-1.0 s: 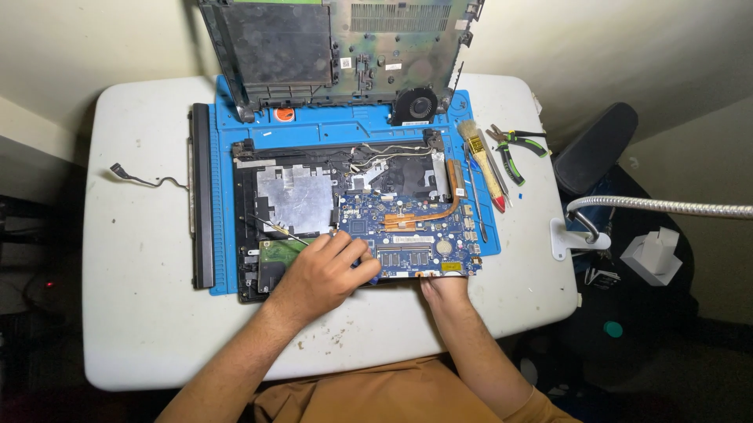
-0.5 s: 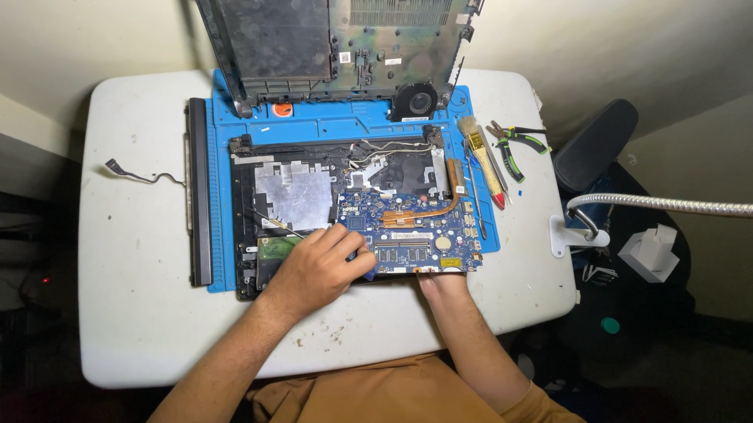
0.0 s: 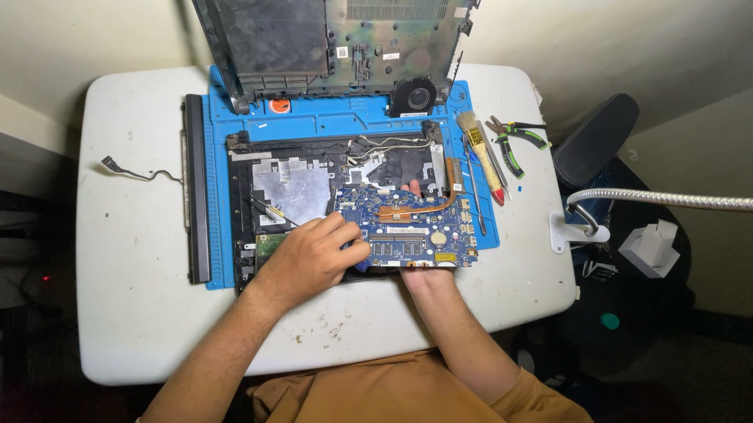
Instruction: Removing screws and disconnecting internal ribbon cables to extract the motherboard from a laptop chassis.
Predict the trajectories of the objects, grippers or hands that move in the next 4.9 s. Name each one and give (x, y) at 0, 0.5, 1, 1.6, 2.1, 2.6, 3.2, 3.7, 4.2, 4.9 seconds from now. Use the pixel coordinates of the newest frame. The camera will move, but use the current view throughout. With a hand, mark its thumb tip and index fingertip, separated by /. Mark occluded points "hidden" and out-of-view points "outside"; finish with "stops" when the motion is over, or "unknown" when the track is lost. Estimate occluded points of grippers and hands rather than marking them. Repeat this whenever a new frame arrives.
blue laptop motherboard: (407, 224) (407, 223) (410, 224) (391, 226) (352, 232) (310, 234) (300, 217) (231, 208) (196, 166) (163, 185)
blue-handled screwdriver: (294, 224) (295, 221) (296, 224) (270, 250) (212, 269) (100, 319) (128, 290) (86, 322) (98, 348) (127, 319)
long black laptop battery: (196, 189) (196, 189) (196, 189) (196, 189) (196, 189) (196, 189) (182, 168) (122, 167) (145, 195) (178, 189)
left hand: (359, 244)/(353, 256) (359, 242)/(350, 255) (361, 242)/(355, 255) (346, 257)/(341, 270) (357, 303)/(319, 221) (216, 235)/(166, 222) (198, 221)/(181, 231) (154, 229)/(138, 243) (171, 258)/(165, 278) (206, 253)/(183, 256)
right hand: (492, 219)/(451, 203) (502, 226)/(458, 208) (526, 217)/(459, 191) (520, 217)/(442, 188) (414, 200)/(391, 180) (369, 173)/(347, 172) (363, 175)/(347, 174) (270, 147)/(265, 156) (228, 121)/(228, 102) (224, 135)/(185, 101)

